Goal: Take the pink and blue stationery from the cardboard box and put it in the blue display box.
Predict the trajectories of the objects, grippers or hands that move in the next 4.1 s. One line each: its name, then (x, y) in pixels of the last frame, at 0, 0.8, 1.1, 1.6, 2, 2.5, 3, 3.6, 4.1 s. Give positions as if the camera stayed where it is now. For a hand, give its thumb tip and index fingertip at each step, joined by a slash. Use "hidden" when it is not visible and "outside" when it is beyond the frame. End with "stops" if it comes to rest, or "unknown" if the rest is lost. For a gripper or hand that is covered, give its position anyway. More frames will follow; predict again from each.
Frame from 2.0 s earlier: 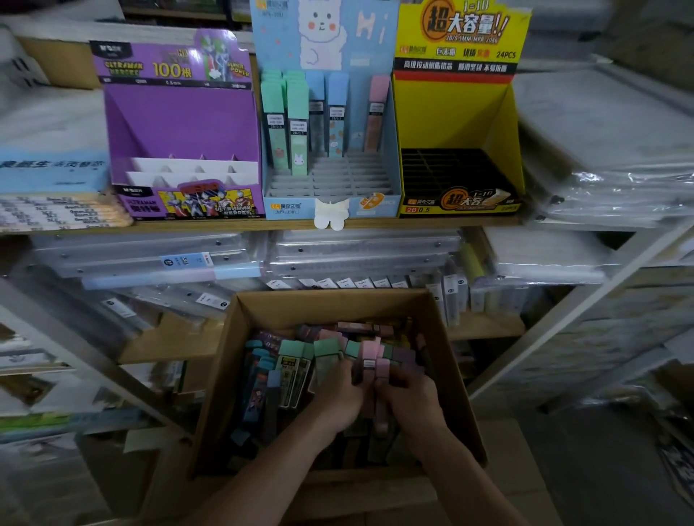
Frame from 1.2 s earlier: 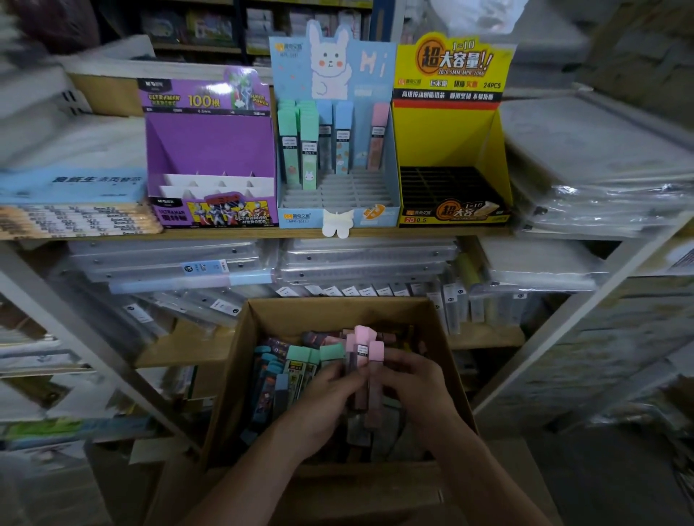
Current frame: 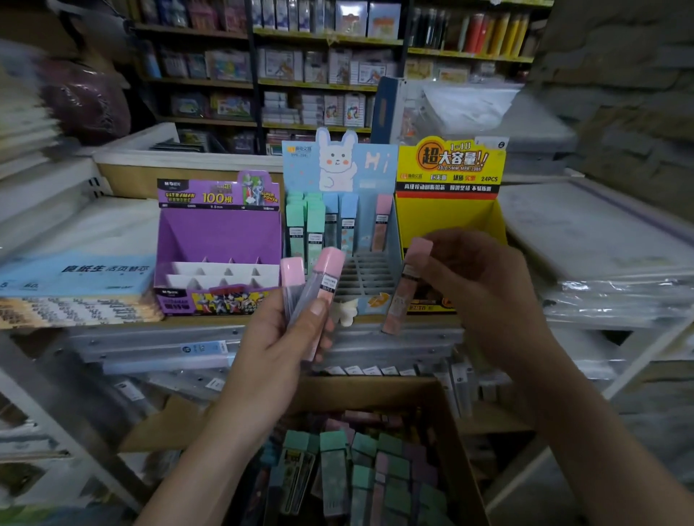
pink pencil lead case: (407, 286) (373, 195) (363, 197) (356, 203) (353, 199) (346, 178) stops
pink pencil lead case: (322, 298) (329, 232) (327, 233) (324, 232) (327, 236) (333, 245) (365, 224) (379, 216) (381, 218)
pink pencil lead case: (307, 295) (317, 235) (315, 232) (311, 231) (315, 232) (320, 236) (324, 234) stops
pink pencil lead case: (293, 291) (304, 234) (301, 233) (298, 232) (301, 233) (307, 236) stops
left hand: (321, 302)/(331, 305) (327, 242)/(331, 250) (324, 240)/(329, 249) (321, 237)/(328, 246) (326, 241)/(333, 245) (329, 245)/(338, 241) (317, 246)/(331, 252) stops
right hand: (417, 257)/(419, 247) (385, 183)/(385, 179) (375, 193)/(376, 187) (371, 196)/(370, 192) (374, 197)/(369, 191) (345, 217)/(347, 222) (376, 191)/(381, 188) (385, 196)/(383, 188) (388, 202)/(386, 189)

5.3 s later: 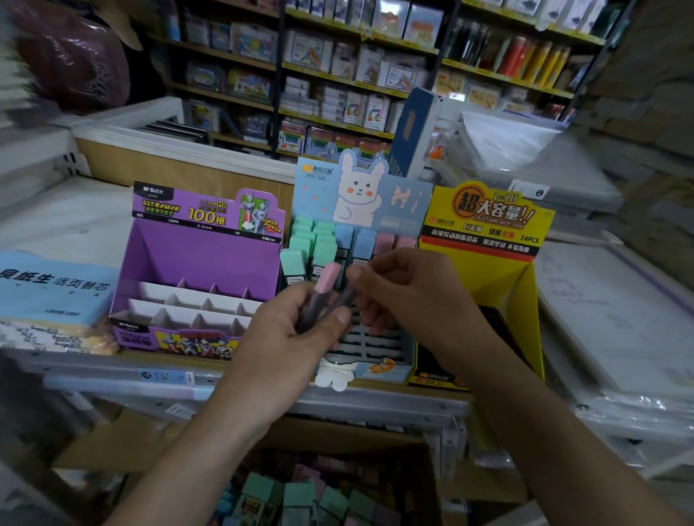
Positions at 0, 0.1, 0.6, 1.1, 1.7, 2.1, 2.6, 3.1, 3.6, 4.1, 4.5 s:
pink pencil lead case: (347, 294) (350, 294) (395, 264) (385, 268) (379, 271) (377, 257) stops
pink pencil lead case: (319, 296) (318, 297) (316, 285) (315, 285) (316, 284) (323, 287) (363, 280) (390, 282) (403, 276) (396, 273) (393, 282)
left hand: (344, 308)/(349, 308) (347, 309)/(345, 313) (319, 300)/(326, 307) (319, 293)/(332, 308) (319, 295)/(334, 307) (333, 295)/(332, 320) (354, 290)/(359, 313) (393, 287)/(396, 291) (405, 279)/(416, 273) (399, 274)/(399, 263) (394, 284)/(392, 277)
right hand: (352, 268)/(359, 283) (355, 271)/(361, 283) (409, 227)/(410, 216) (396, 243)/(395, 233) (396, 259)/(386, 235) (449, 310)/(443, 308) (469, 337)/(461, 346) (438, 386)/(453, 344) (436, 395)/(453, 345) stops

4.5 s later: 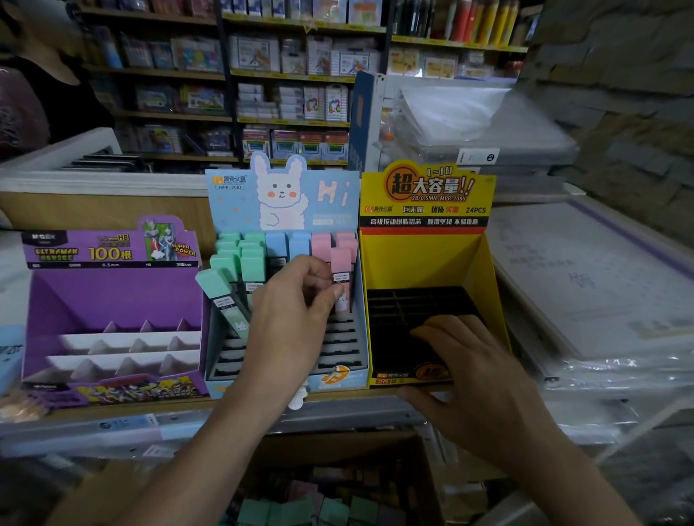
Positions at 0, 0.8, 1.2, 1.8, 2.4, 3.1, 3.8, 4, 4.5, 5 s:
pink pencil lead case: hidden outside outside outside outside outside outside outside (266, 524) (270, 512)
pink pencil lead case: hidden hidden hidden (340, 486) (340, 486) (340, 486) (340, 486) (345, 482) (337, 477) (325, 478)
left hand: (339, 285)/(333, 278) (324, 316)/(328, 304) (293, 489)/(298, 476) outside outside outside outside outside outside outside
right hand: (400, 392)/(414, 336) (407, 385)/(419, 336) (368, 511)/(370, 491) outside outside outside (359, 522)/(362, 493) (370, 498)/(370, 484) (357, 473)/(366, 476) (347, 478)/(354, 491)

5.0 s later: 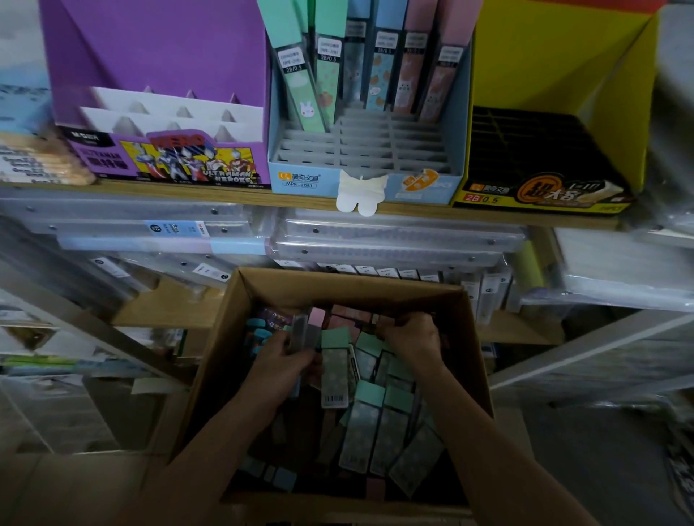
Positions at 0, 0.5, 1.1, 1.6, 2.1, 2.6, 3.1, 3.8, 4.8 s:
blue pencil lead case: (296, 347) (295, 341) (289, 332) (330, 342) (341, 318) (327, 240) (293, 143) (298, 121) (314, 117)
pink pencil lead case: (312, 334) (310, 327) (307, 316) (352, 328) (362, 296) (354, 201) (316, 98) (321, 84) (342, 70)
pink pencil lead case: (363, 317) (360, 317) (369, 311) (368, 343) (395, 330) (523, 47) outside outside outside
pink pencil lead case: hidden hidden (360, 326) (365, 367) (380, 297) (371, 206) (336, 133) (338, 114) (360, 130)
left hand: (310, 354)/(312, 344) (309, 343)/(312, 329) (304, 333)/(309, 318) (342, 331)/(352, 322) (365, 308)/(375, 295) (359, 230)/(366, 246) (328, 138)/(342, 155) (333, 118)/(343, 132) (342, 109)/(364, 112)
right hand: (384, 320)/(391, 330) (381, 320)/(386, 325) (390, 303)/(392, 298) (388, 313)/(374, 308) (409, 312)/(416, 298) (553, 84)/(542, 70) outside (449, 5)/outside (383, 70)/(379, 55)

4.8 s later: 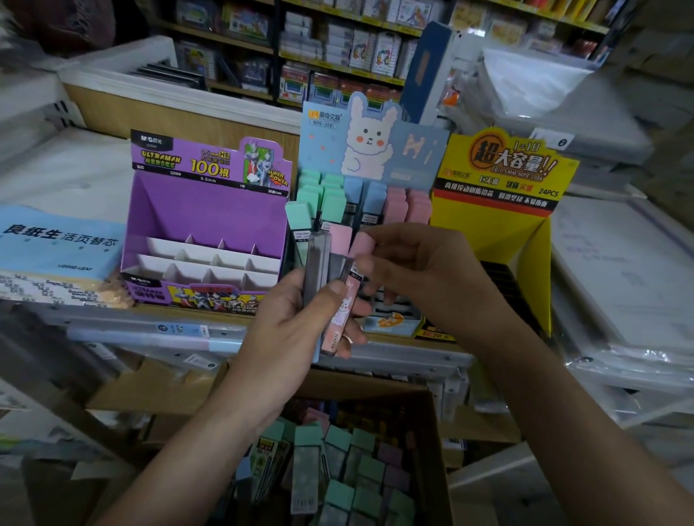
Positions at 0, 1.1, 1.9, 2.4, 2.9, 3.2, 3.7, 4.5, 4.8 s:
blue pencil lead case: (316, 284) (308, 283) (309, 280) (325, 277) (329, 272) (314, 266) (308, 265) (316, 266) (335, 271)
pink pencil lead case: (337, 255) (329, 264) (330, 263) (348, 265) (373, 267) (390, 253) (399, 238) (393, 243) (391, 242)
pink pencil lead case: (347, 293) (417, 239) (411, 243) stops
left hand: (336, 283)/(351, 280) (327, 294)/(337, 293) (328, 292)/(337, 289) (343, 292)/(356, 283) (350, 286)/(360, 285) (334, 282)/(341, 274) (322, 269)/(332, 284) (322, 282)/(343, 265) (335, 290)/(338, 276)
right hand: (365, 260)/(363, 244) (430, 220)/(439, 204) (423, 227)/(423, 211) (402, 236)/(398, 219) (391, 249)/(385, 233) (419, 214)/(427, 198) (417, 216)/(416, 203) (409, 225)/(408, 208) (466, 268)/(463, 265)

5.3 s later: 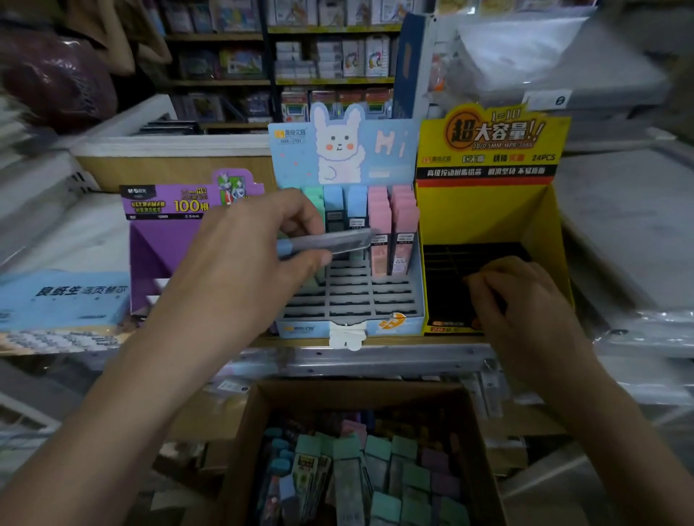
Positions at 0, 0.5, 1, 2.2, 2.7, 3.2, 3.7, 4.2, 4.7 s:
blue pencil lead case: (327, 243) (342, 275) (326, 234) (333, 230) (334, 231) (342, 229) stops
left hand: (328, 255)/(320, 243) (361, 251)/(351, 255) (336, 228)/(359, 196) (337, 205)/(348, 185) (332, 208)/(345, 181) (351, 307)/(361, 294) (332, 494)/(342, 469) outside outside
right hand: (478, 282)/(471, 296) (477, 283)/(475, 297) (476, 285)/(478, 307) (453, 303)/(467, 289) (456, 298)/(467, 289) (468, 343)/(461, 340) (389, 510)/(379, 502) outside outside

